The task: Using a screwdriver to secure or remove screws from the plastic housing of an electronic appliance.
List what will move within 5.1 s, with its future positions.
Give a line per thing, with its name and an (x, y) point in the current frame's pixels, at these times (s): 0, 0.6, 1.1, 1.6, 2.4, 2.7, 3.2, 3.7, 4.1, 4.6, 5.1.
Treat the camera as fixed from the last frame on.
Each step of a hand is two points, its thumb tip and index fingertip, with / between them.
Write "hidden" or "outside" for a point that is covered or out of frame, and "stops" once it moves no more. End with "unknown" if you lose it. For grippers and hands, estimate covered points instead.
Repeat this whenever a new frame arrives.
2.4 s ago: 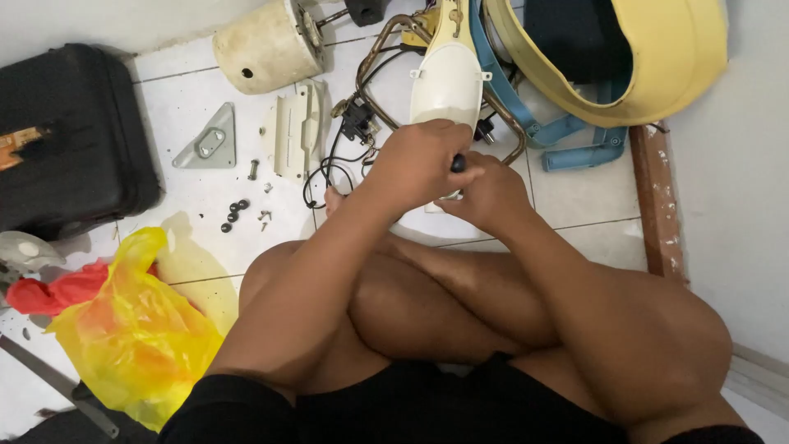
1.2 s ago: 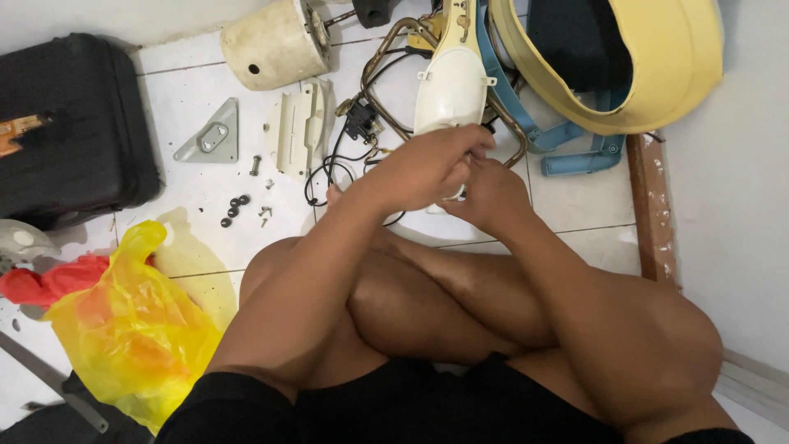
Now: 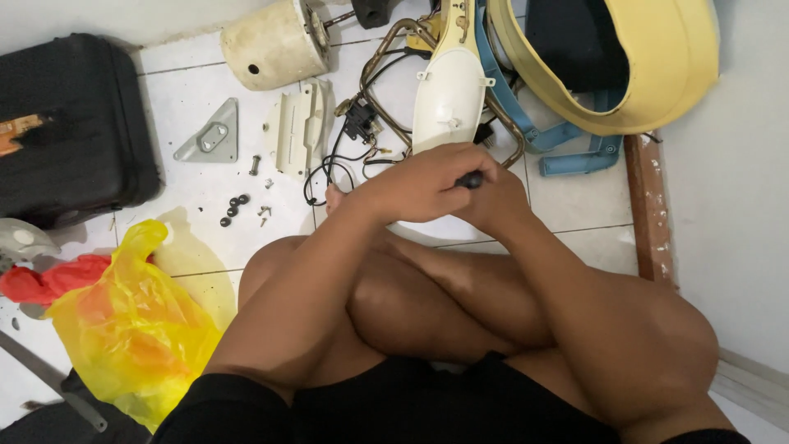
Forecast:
black-handled screwdriver: (470, 180) (433, 234) (428, 234) (425, 179) (440, 184) (442, 182) (443, 185) (448, 174) (453, 164) (459, 151) (474, 161)
white plastic cover with tube socket: (449, 113) (451, 120) (445, 121) (449, 120) (449, 115) (449, 114) (450, 114) (447, 110) (451, 97) stops
left hand: (473, 191)/(490, 181) (453, 204)/(463, 197) (435, 236)/(418, 222) (412, 187)/(422, 174) (424, 192)/(430, 175) (426, 186)/(433, 166) (427, 189)/(435, 167) (463, 176)/(480, 155) (481, 148)/(452, 145) (469, 164)/(482, 146) (458, 164)/(479, 148)
right hand: (442, 206)/(463, 192) (443, 203)/(457, 179) (439, 207)/(453, 170) (445, 204)/(453, 168) (441, 202)/(453, 171) (441, 202)/(452, 171) (437, 203)/(454, 173) (442, 197)/(460, 187) (444, 198)/(458, 183) (443, 196)/(458, 173) (438, 198)/(452, 173)

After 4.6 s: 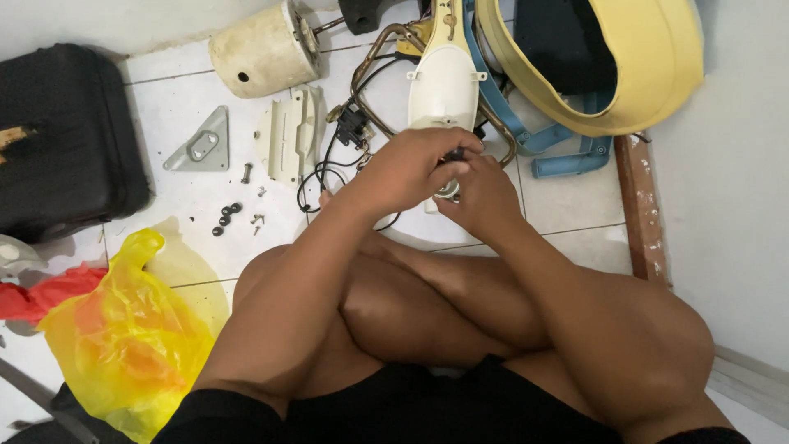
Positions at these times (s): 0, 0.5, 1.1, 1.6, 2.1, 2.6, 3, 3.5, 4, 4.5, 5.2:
black-handled screwdriver: (454, 155) (468, 165) (484, 176) (455, 157) (460, 159) (465, 162) (463, 159) (462, 155) (481, 170) (492, 181) (563, 121)
white plastic cover with tube socket: (443, 104) (442, 101) (441, 109) (440, 98) (441, 103) (437, 107) (444, 99) (444, 100) (442, 112) (443, 111) (448, 128)
left hand: (463, 169)/(476, 150) (453, 169)/(473, 152) (493, 191)/(494, 168) (466, 175)/(464, 150) (454, 165)/(478, 139) (479, 174)/(474, 162) (473, 168)/(466, 153) (470, 175)/(480, 127) (439, 195)/(447, 184) (440, 177)/(441, 176) (346, 82)/(332, 88)
right hand: (438, 199)/(453, 177) (433, 201)/(447, 176) (429, 208)/(444, 175) (430, 212)/(441, 184) (428, 203)/(437, 182) (433, 207)/(442, 186) (428, 202)/(438, 175) (452, 178)/(444, 173) (472, 169)/(468, 162) (496, 190)/(488, 179) (549, 174)/(537, 138)

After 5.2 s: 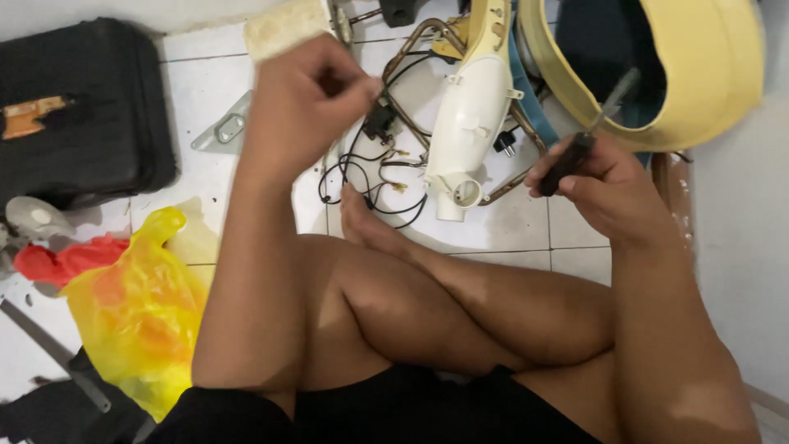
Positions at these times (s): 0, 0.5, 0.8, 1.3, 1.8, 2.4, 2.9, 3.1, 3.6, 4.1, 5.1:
black-handled screwdriver: (584, 138) (546, 158) (523, 164) (527, 147) (535, 175) (512, 227) (496, 246) stops
white plastic cover with tube socket: (469, 133) (469, 133) (469, 133) (469, 133) (457, 114) (459, 111) (473, 97) (486, 91) (469, 120) (478, 139) (471, 184)
yellow appliance housing with forked end: (489, 35) (489, 35) (489, 35) (489, 35) (470, 32) (467, 24) (456, 17) (454, 41) (428, 79) (448, 83) (436, 72)
small metal screw: hidden (263, 211) (273, 211) (272, 205) (270, 196) stops
left hand: (367, 89)/(353, 93) (259, 213)/(253, 212) (276, 219)/(267, 206) (277, 180)/(255, 164) (449, 202)/(448, 157) (453, 205)/(463, 170) (506, 186)/(492, 136) (517, 177)/(507, 120) (408, 48)/(421, 58) (433, 72)/(457, 83) (422, 78)/(457, 86)
right hand: (566, 190)/(556, 153) (536, 179)/(530, 159) (523, 186)/(512, 170) (533, 170)/(539, 119) (551, 193)/(548, 177) (517, 230)/(514, 226) (457, 208)/(504, 159) (500, 174)/(521, 146) (491, 216)/(472, 196) (480, 236)/(480, 217) (479, 279)/(517, 223)

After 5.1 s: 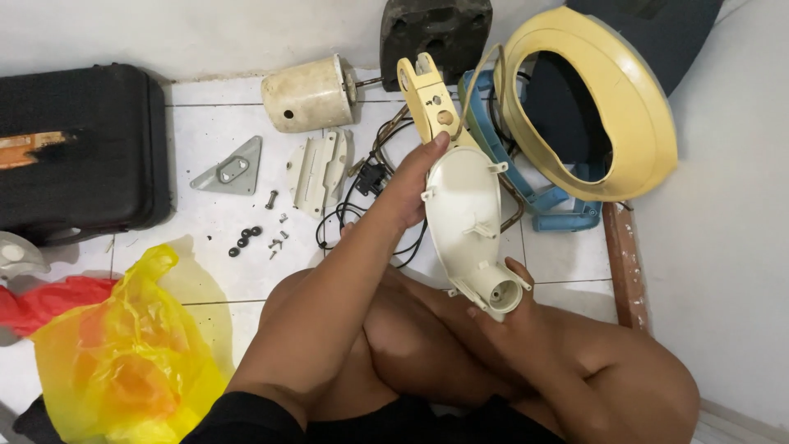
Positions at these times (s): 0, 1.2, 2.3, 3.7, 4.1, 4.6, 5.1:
white plastic cover with tube socket: (470, 228) (471, 234) (658, 251) (587, 217) stops
yellow appliance housing with forked end: (438, 136) (437, 140) (427, 186) (432, 186) (436, 181) (430, 174) (428, 179)
left hand: (439, 140)/(462, 148) (443, 139)/(456, 139) (434, 148)/(432, 141) (431, 130)/(427, 135) (407, 120)/(436, 126) (395, 125)/(430, 123) (396, 121)/(412, 118)
right hand: (476, 314)/(507, 263) (476, 327)/(500, 273) (613, 335)/(675, 297) (622, 279)/(662, 264) (477, 267)/(518, 203) (448, 268)/(482, 216) (438, 273)/(466, 216)

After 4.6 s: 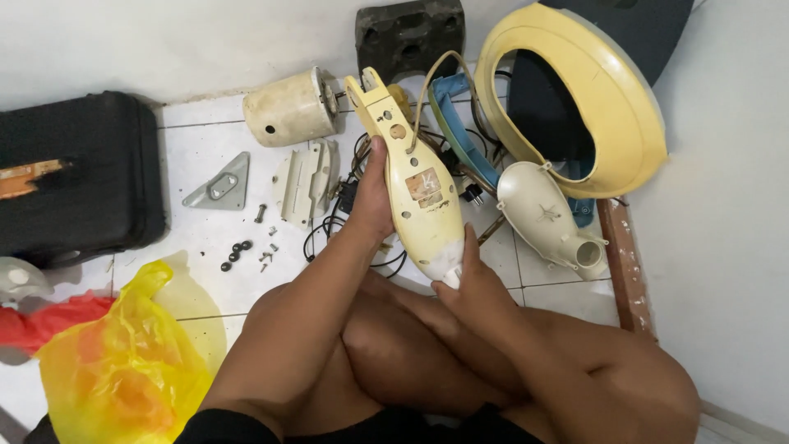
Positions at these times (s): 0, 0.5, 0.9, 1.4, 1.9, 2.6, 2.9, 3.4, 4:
white plastic cover with tube socket: (546, 216) (546, 216) (546, 216) (546, 216) (522, 273) (556, 285) (522, 264) (571, 241) (582, 247)
left hand: (376, 143)/(412, 138) (377, 139)/(395, 134) (388, 144)/(408, 141) (406, 149)/(398, 139) (420, 151)/(408, 142) (422, 149)/(405, 137) stops
right hand: (437, 282)/(471, 227) (424, 288)/(455, 229) (426, 287)/(460, 235) (436, 280)/(471, 230) (495, 275)/(512, 222) (502, 292)/(491, 236) (518, 279)/(519, 236) (585, 231)/(600, 204) (465, 287)/(479, 292)

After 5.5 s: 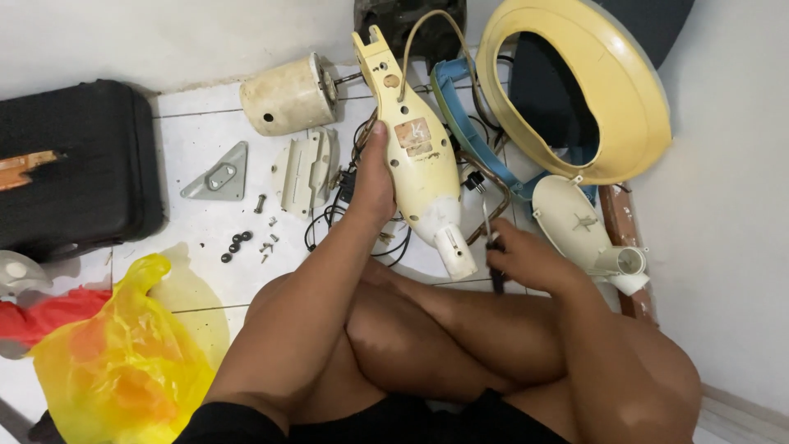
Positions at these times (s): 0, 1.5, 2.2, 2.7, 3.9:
black-handled screwdriver: (492, 244) (485, 190) (483, 196) (492, 188) (481, 185)
yellow appliance housing with forked end: (419, 154) (428, 161) (432, 160) (429, 165) (431, 172)
left hand: (377, 120)/(397, 119) (417, 141)/(414, 145) (436, 154)/(425, 153) (418, 149)/(415, 155) (417, 143)/(420, 154)
right hand: (489, 255)/(493, 234) (481, 224)/(468, 220) (463, 230)/(457, 216) (465, 216)/(475, 209) (457, 233)/(469, 202)

